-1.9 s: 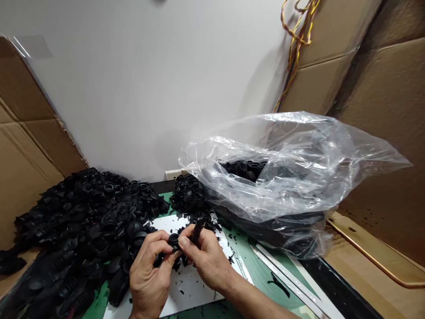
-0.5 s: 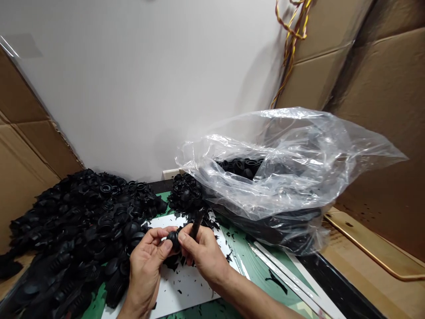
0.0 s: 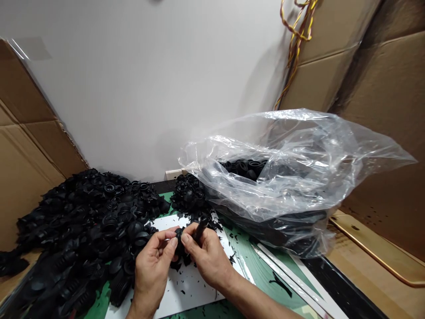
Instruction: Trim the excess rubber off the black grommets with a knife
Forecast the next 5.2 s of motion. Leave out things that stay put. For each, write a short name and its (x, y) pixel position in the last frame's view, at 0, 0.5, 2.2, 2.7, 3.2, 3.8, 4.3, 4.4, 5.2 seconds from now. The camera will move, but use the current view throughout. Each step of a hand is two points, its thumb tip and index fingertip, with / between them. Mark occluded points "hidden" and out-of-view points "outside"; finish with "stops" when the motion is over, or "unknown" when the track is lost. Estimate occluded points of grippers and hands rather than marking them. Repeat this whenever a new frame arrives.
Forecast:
black-handled trimming knife: (199, 231) (197, 235) (183, 166) (205, 192) (226, 198) (192, 188) (191, 186) (191, 186) (190, 183)
black rubber grommet: (180, 237) (177, 241) (171, 177) hidden hidden hidden hidden hidden hidden
black rubber grommet: hidden hidden (163, 264) (176, 255) (186, 247) (179, 245) (176, 244) (176, 244) (171, 242)
left hand: (176, 239)/(176, 236) (175, 242)/(173, 243) (134, 235)/(140, 235) (180, 246)/(183, 249) (181, 243)/(181, 245) (182, 233)/(178, 232) unknown
right hand: (180, 234)/(184, 244) (177, 239)/(181, 248) (176, 176)/(174, 181) (189, 193)/(188, 197) (215, 194)/(204, 196) (189, 194)/(182, 196) unknown

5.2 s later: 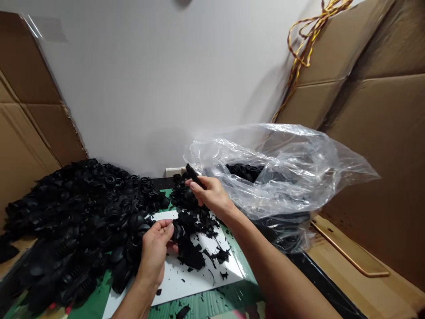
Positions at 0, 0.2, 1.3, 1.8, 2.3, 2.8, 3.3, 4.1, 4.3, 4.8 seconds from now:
black-handled trimming knife: (197, 179) (215, 183) (211, 214) (213, 212) (216, 206) (201, 218) (195, 225) (205, 208) (206, 212) (204, 219)
black rubber grommet: (177, 232) (178, 229) (181, 225) (184, 232) (176, 224) (186, 221) (182, 232) (181, 227) (180, 227) (178, 226)
left hand: (178, 221)/(175, 224) (178, 219)/(175, 223) (184, 226)/(172, 222) (185, 231)/(173, 225) (176, 224)/(168, 219) (189, 225)/(181, 217) (189, 238)/(191, 228) (188, 232)/(180, 220) (188, 232)/(178, 217) (178, 218)/(177, 225)
right hand: (188, 180)/(185, 184) (209, 187)/(201, 192) (197, 216)/(196, 218) (205, 212)/(203, 219) (205, 208)/(204, 218) (196, 217)/(199, 228) (192, 228)/(193, 235) (206, 212)/(207, 218) (203, 214)/(200, 214) (194, 220)/(189, 218)

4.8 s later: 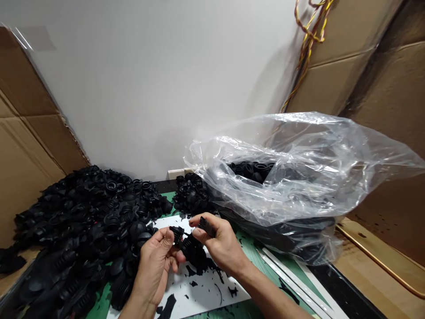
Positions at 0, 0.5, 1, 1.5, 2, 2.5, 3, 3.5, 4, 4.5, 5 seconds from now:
black-handled trimming knife: (207, 228) (199, 229) (217, 213) (200, 229) (196, 236) (218, 205) (210, 221) (206, 229) (205, 232) (229, 218) (217, 223)
black rubber grommet: (177, 237) (180, 240) (175, 232) (177, 235) (184, 243) (202, 258) (182, 236) (186, 242) (185, 237) stops
left hand: (175, 229)/(177, 235) (192, 244)/(185, 230) (184, 238)/(171, 229) (181, 231)/(175, 238) (194, 247)/(193, 251) (197, 253)/(193, 270) (186, 238)/(185, 236) (193, 244)/(190, 246) (190, 245)/(180, 233) stops
right hand: (195, 230)/(190, 227) (189, 242)/(193, 244) (208, 221)/(210, 227) (187, 234)/(188, 237) (200, 240)/(199, 242) (211, 215)/(212, 219) (205, 221)/(203, 223) (193, 233)/(198, 239) (198, 231)/(200, 237) (218, 208)/(211, 227) (197, 230)/(194, 230)

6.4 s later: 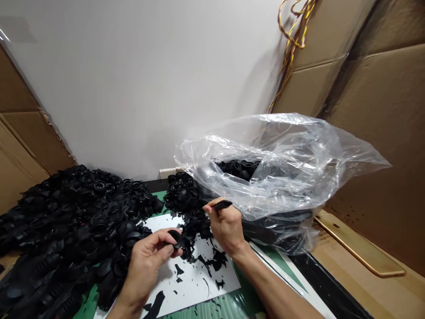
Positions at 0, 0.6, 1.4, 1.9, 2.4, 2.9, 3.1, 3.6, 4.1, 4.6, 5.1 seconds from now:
black-handled trimming knife: (218, 206) (215, 208) (212, 208) (213, 208) (213, 209) (212, 209) (202, 221) (196, 224) (192, 228) (188, 239) (198, 227)
black rubber grommet: (174, 239) (170, 234) (172, 237) (172, 235) (172, 235) (174, 237) (176, 240) (179, 243) (180, 246) (179, 252) (180, 247)
left hand: (176, 244)/(173, 245) (173, 239)/(167, 226) (177, 241)/(165, 227) (178, 241)/(164, 228) (178, 242)/(166, 230) (180, 244)/(170, 232) (181, 247)/(173, 233) (184, 249)/(178, 239) (177, 243)/(178, 237) (174, 247)/(178, 258) (168, 244)/(174, 242)
right hand: (208, 204)/(206, 213) (199, 209)/(196, 218) (196, 211)/(196, 219) (195, 211)/(196, 220) (197, 210)/(196, 220) (193, 214)/(194, 221) (186, 225)/(184, 229) (192, 237)/(185, 240) (188, 238)/(187, 247) (187, 247)/(188, 256) (187, 235)/(189, 244)

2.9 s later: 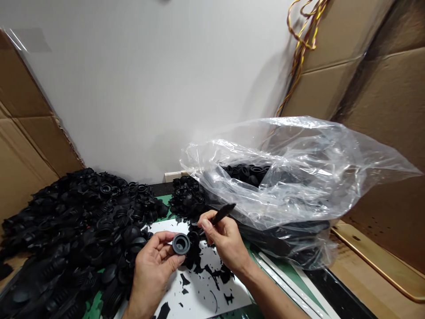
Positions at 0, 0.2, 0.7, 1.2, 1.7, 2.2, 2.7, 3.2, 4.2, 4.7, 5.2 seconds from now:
black-handled trimming knife: (220, 215) (210, 227) (203, 230) (199, 235) (195, 246) (205, 234) (195, 249) (203, 233) (197, 240) (208, 230) (211, 230)
black rubber grommet: (181, 244) (183, 246) (186, 249) (186, 253) (185, 259) (186, 254) (185, 255) (186, 256) (186, 256) (186, 249) (185, 248)
left hand: (187, 252)/(176, 238) (188, 255)/(179, 239) (191, 257)/(184, 246) (184, 249)/(184, 244) (180, 254)/(184, 265) (174, 251)/(180, 249) (180, 250)/(185, 258) (174, 254)/(183, 257) (177, 254)/(184, 261) (188, 260)/(187, 239) (188, 260)/(185, 242)
right hand: (201, 220)/(201, 227) (193, 232)/(190, 235) (198, 244)/(191, 247) (195, 245)/(194, 254) (193, 254)/(194, 264) (194, 241)/(196, 251) (194, 252)/(188, 255) (191, 248)/(192, 254) (191, 248)/(192, 257) (190, 238)/(192, 246) (193, 232)/(192, 239)

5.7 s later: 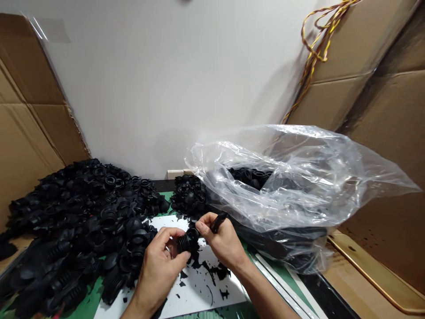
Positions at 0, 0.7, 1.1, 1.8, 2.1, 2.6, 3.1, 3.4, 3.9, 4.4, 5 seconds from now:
black-handled trimming knife: (216, 224) (212, 234) (212, 230) (226, 222) (214, 227) (215, 230) (214, 255) (230, 215) (217, 226) (213, 231) (229, 221)
black rubber grommet: (186, 242) (182, 242) (181, 240) (180, 243) (177, 244) (176, 246) (177, 248) (182, 246) (178, 247) (177, 248) (181, 249)
left hand: (186, 252)/(184, 236) (188, 249)/(187, 229) (183, 242)/(182, 232) (182, 244)/(184, 238) (181, 245)/(184, 239) (181, 245)/(185, 239) (184, 247)/(188, 247) (183, 247)/(186, 242) (183, 247)/(186, 242) (185, 248)/(188, 242) (184, 248)/(186, 245)
right hand: (197, 223)/(200, 231) (187, 242)/(194, 250) (189, 237)/(195, 244) (218, 219)/(196, 217) (200, 233)/(193, 229) (195, 241)/(192, 236) (193, 242)/(190, 245) (213, 213)/(212, 217) (200, 233)/(196, 233) (192, 239)/(191, 238) (209, 219)/(206, 223)

